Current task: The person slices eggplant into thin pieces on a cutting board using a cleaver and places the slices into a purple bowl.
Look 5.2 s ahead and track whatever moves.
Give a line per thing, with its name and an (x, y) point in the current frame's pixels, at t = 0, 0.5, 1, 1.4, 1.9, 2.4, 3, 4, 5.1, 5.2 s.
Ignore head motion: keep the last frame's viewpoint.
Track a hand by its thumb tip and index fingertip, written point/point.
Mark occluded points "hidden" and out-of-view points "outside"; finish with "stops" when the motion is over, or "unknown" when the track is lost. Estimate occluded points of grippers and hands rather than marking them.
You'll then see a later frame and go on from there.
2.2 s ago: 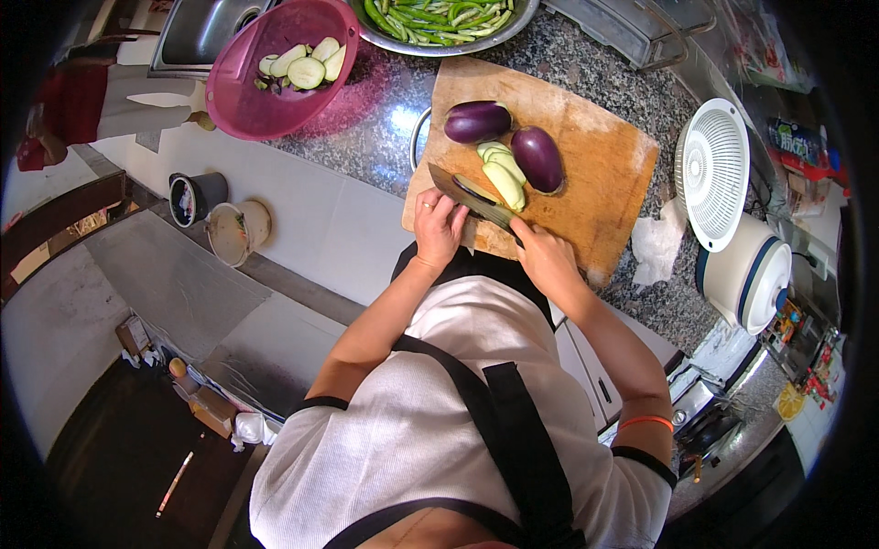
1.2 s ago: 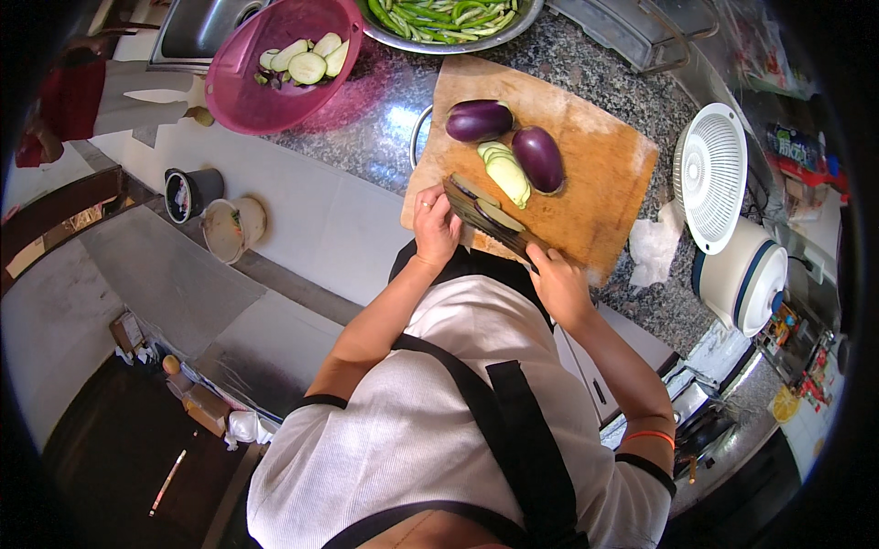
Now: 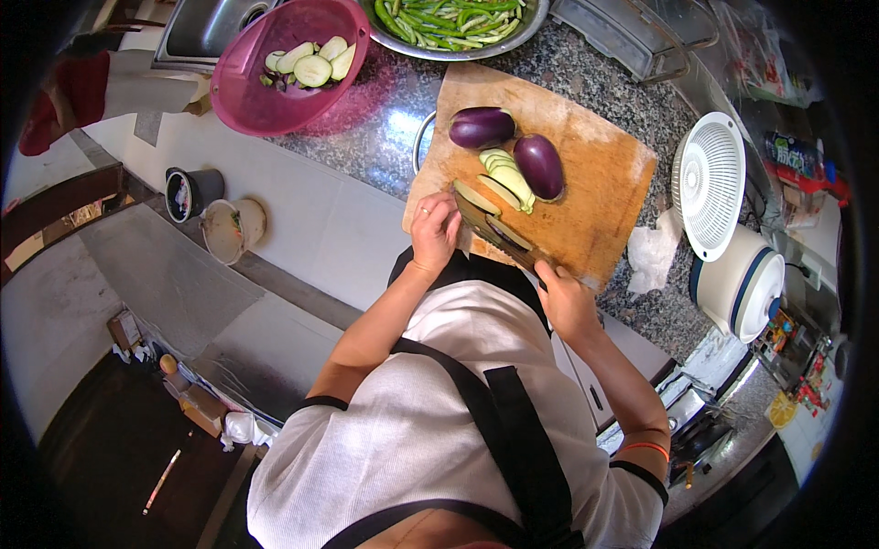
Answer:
steel cleaver with black handle: (497, 231) (473, 212) (482, 220) (485, 226) (480, 193) (484, 225) (477, 179) (460, 200) (491, 227) (479, 218)
right hand: (540, 289)/(541, 272) (518, 258)/(515, 241) (531, 270)/(529, 253) (532, 274)/(531, 259) (517, 244)/(519, 228) (531, 272)/(530, 257) (509, 227)/(510, 210) (502, 241)/(500, 222) (533, 275)/(533, 258) (520, 262)/(521, 246)

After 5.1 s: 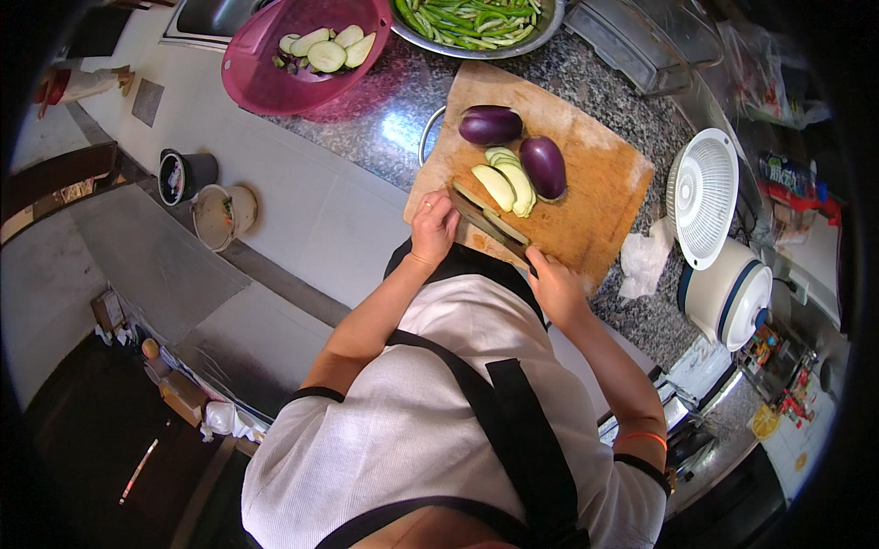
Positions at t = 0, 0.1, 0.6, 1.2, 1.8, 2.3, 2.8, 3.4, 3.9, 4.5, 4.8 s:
steel cleaver with black handle: (490, 224) (479, 214) (477, 214) (484, 218) (476, 185) (480, 187) (491, 220) (473, 208) (476, 183) (501, 173) (514, 185)
partly sliced eggplant piece: (470, 209) (468, 205) (470, 206) (467, 205) (474, 210) (457, 189) (469, 198) (465, 202) (470, 203) hidden hidden
left hand: (455, 208)/(453, 206) (455, 210)/(453, 207) (458, 208)/(454, 206) (456, 209)/(450, 210) (462, 209)/(467, 200) (458, 203)/(453, 191) (461, 202)/(461, 200) (456, 206)/(454, 205) (460, 199)/(460, 192) (455, 143)/(491, 156) (496, 178)/(510, 168)
right hand: (530, 273)/(531, 257) (518, 260)/(519, 244) (520, 260)/(522, 244) (524, 267)/(526, 252) (509, 223)/(512, 210) (507, 229)/(512, 214) (521, 276)/(525, 259) (491, 272)/(498, 250) (503, 248)/(511, 224) (517, 233)/(523, 204) (529, 240)/(525, 228)

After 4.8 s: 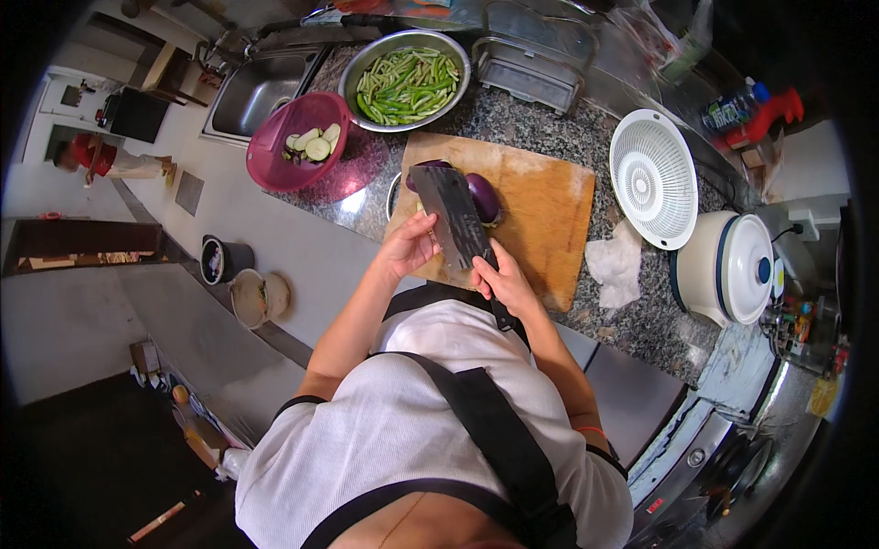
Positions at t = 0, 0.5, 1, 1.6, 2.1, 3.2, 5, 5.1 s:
steel cleaver with black handle: (452, 217) (526, 235) (529, 268) (508, 275) (513, 279) (546, 266) (470, 262) (466, 257)
bunch of eggplant slices: (454, 223) (453, 224) (462, 225) (465, 241) (427, 205) (309, 153) stops
purple eggplant: (482, 198) (482, 198) (482, 198) (482, 198) (482, 198) (482, 198) (429, 240) (428, 241)
left hand: (432, 213)/(445, 204) (451, 249)/(422, 196) (459, 254)/(448, 196) (458, 251)/(448, 227) (409, 211)/(419, 190) (454, 202)/(459, 166) (434, 250)/(426, 239) (433, 250)/(425, 240)
right hand: (474, 259)/(472, 252) (551, 283)/(556, 272) (544, 302)/(543, 302) (520, 313)/(519, 308) (516, 318)/(515, 319) (536, 304)/(537, 303) (490, 285)/(505, 279) (489, 284)/(504, 277)

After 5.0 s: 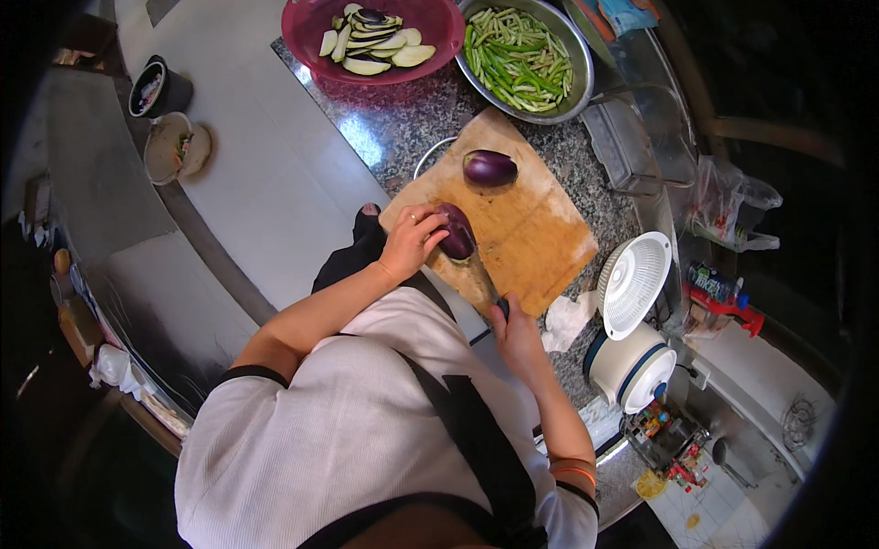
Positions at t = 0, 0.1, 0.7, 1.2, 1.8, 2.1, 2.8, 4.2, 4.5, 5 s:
steel cleaver with black handle: (479, 272) (478, 265) (478, 259) (478, 258) (440, 221) (466, 222) (475, 245) (466, 235) stops
left hand: (444, 234)/(444, 220) (444, 234)/(443, 221) (441, 231)/(440, 220) (441, 233)/(438, 225) (438, 237)/(437, 228) (439, 231)/(440, 215) (440, 217)/(418, 194) (434, 230)/(437, 213) stops
right hand: (491, 307)/(503, 305) (491, 306)/(502, 304) (488, 293)/(504, 293) (488, 290)/(504, 286) (458, 267)/(472, 256) (478, 266)/(487, 260) (482, 286)/(491, 282) (484, 288)/(491, 276) stops

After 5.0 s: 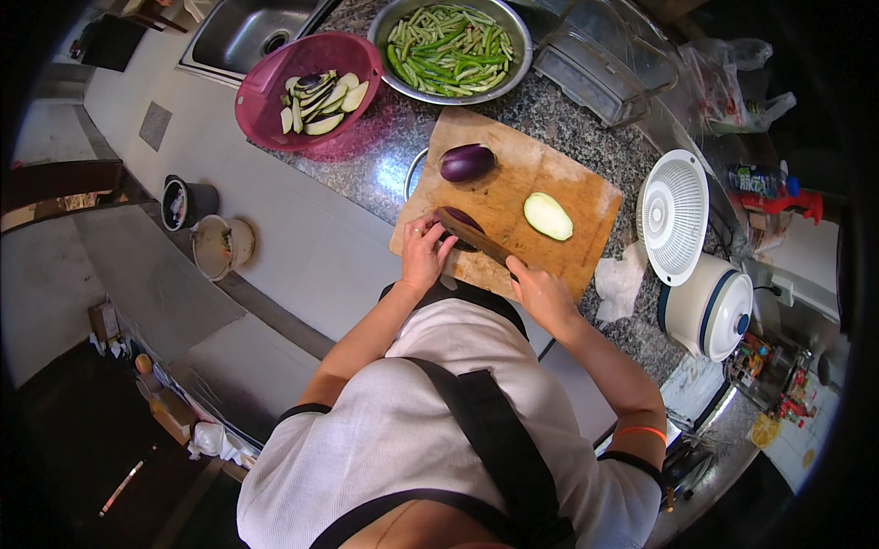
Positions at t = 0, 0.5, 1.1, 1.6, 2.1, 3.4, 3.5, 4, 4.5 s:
steel cleaver with black handle: (474, 237) (466, 217) (478, 238) (472, 219) (471, 235) (455, 219) (466, 210) (473, 240) (470, 232)
right hand: (515, 282)/(516, 270) (499, 258)/(501, 244) (523, 283)/(523, 268) (507, 257)/(508, 243) (519, 280)/(519, 267) (495, 258)/(495, 242) (500, 257)/(501, 242) (516, 285)/(516, 270) (507, 267)/(506, 253)

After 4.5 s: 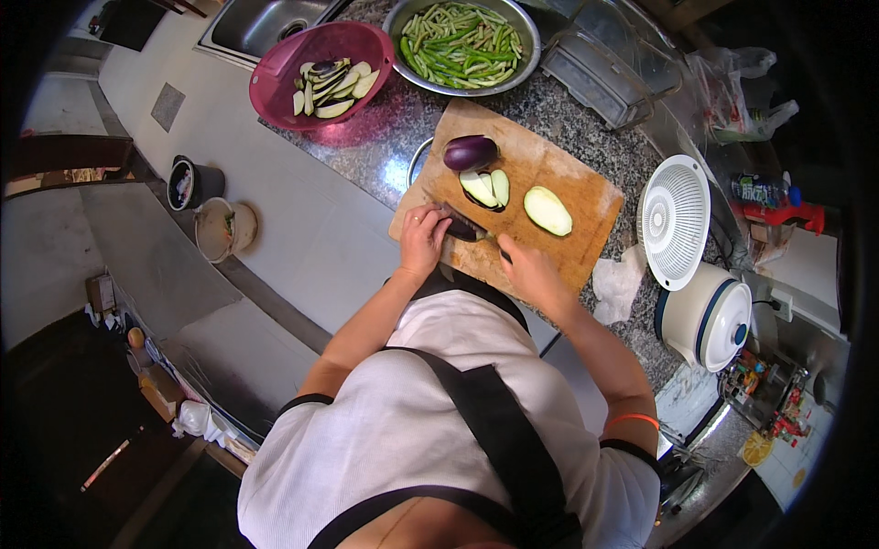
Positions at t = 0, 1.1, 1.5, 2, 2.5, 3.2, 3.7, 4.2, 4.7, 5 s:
steel cleaver with black handle: (470, 222) (471, 232) (453, 216) (468, 232) (457, 206) (446, 216) (468, 237) (456, 205) (462, 237) (445, 210)
right hand: (504, 259)/(505, 245) (515, 280)/(515, 267) (493, 260)/(493, 245) (509, 278)/(511, 265) (493, 248)/(495, 234) (486, 261)/(487, 245) (505, 283)/(507, 269) (486, 247)/(489, 235) (498, 284)/(502, 271) (481, 251)/(485, 238)

